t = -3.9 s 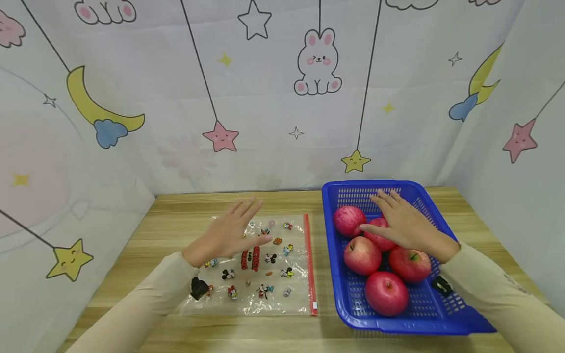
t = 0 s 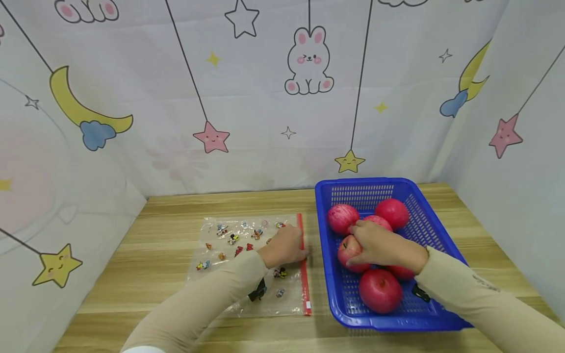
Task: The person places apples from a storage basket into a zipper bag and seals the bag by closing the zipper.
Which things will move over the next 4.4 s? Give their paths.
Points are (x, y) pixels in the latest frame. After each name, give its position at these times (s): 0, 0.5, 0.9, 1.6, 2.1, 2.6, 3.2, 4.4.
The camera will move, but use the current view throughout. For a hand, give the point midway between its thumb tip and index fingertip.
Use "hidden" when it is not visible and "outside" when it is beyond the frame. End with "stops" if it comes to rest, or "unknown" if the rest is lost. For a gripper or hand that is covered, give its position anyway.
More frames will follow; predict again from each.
clear cartoon-print zipper bag: (250, 268) (249, 268) (250, 268) (248, 267) (248, 264) (247, 261) (246, 259) (245, 253)
pale red apple: (355, 254) (354, 253) (354, 253) (354, 248) (354, 242) (353, 234) (348, 226) (317, 213)
left hand: (298, 248) (298, 247) (297, 247) (293, 245) (290, 243) (289, 238) (286, 235) (279, 225)
right hand: (343, 250) (342, 256) (343, 257) (347, 248) (345, 241) (344, 235) (339, 224) (310, 212)

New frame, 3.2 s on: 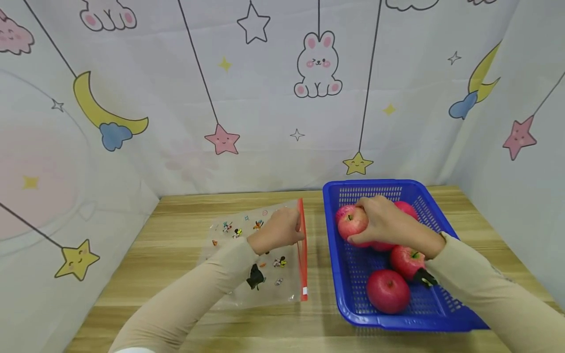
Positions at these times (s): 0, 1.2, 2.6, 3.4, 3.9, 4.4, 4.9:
clear cartoon-print zipper bag: (254, 257) (254, 251) (250, 250) (253, 246) (254, 246) (255, 244) (263, 242)
pale red apple: (355, 226) (324, 213) (307, 210) (304, 212) (300, 213) (295, 215) (288, 243)
left hand: (294, 234) (287, 225) (280, 217) (281, 213) (279, 211) (277, 207) (274, 208)
right hand: (346, 224) (317, 212) (299, 208) (296, 210) (292, 213) (286, 216) (291, 215)

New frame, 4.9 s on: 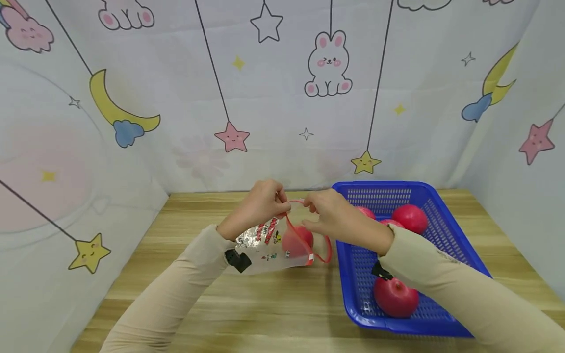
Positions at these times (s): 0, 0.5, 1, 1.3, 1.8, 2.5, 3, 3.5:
left hand: (282, 207) (282, 205) (280, 201) (280, 198) (279, 196) (280, 200) stops
right hand: (299, 214) (326, 207) (342, 204) (352, 206) (370, 222) (371, 222) (376, 221) (389, 215)

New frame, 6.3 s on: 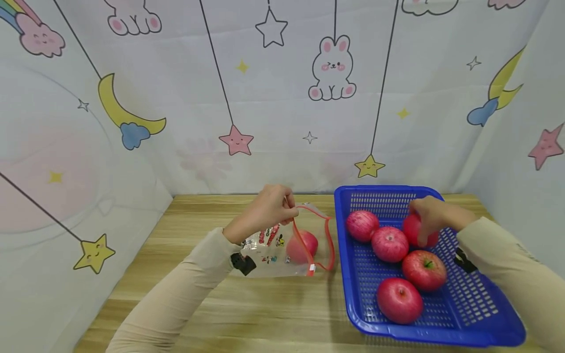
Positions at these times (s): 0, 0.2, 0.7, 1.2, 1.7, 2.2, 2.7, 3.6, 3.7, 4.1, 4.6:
deep red apple: (420, 230) (422, 226) (415, 217) (402, 207) (369, 205) (350, 210) (326, 217) (313, 219) (312, 218) (308, 219) (292, 233)
right hand: (410, 228) (409, 225) (402, 216) (388, 206) (360, 204) (340, 210) (320, 216) (307, 217) (306, 217) (301, 217) (296, 222)

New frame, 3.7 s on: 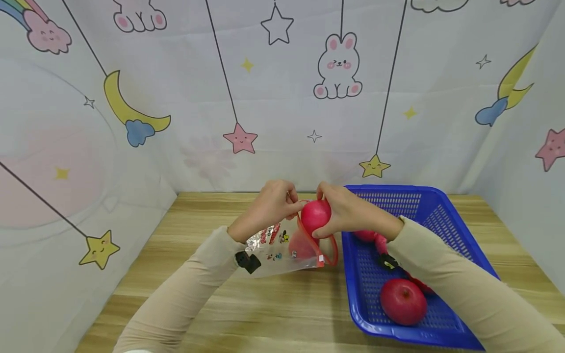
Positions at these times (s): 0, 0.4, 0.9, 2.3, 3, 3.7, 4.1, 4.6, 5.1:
clear cartoon-print zipper bag: (282, 241) (281, 241) (276, 239) (270, 238) (267, 234) (260, 225) stops
pale red apple: (305, 247) (305, 247) (305, 247) (305, 247) (305, 247) (255, 211) stops
deep red apple: (316, 218) (312, 218) (296, 232) (289, 235) (269, 246) (264, 236) stops
left hand: (294, 205) (292, 205) (285, 204) (280, 201) (273, 195) (264, 182) (262, 182) (261, 183) (259, 186)
right hand: (310, 216) (305, 216) (300, 221) (298, 229) (303, 222) (343, 213) (373, 212) (401, 234) (416, 255)

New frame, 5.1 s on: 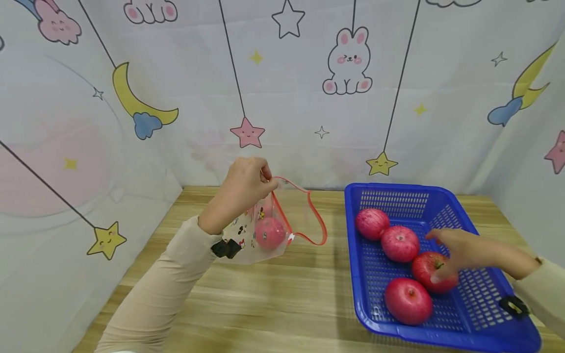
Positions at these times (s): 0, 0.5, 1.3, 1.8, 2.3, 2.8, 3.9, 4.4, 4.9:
red apple with green stem patch: (434, 273) (434, 273) (433, 272) (433, 271) (437, 258) (426, 246) (369, 208) (338, 207) (315, 210)
right hand: (423, 255) (423, 263) (424, 271) (424, 270) (429, 255) (418, 241) (360, 204) (332, 204) (310, 204)

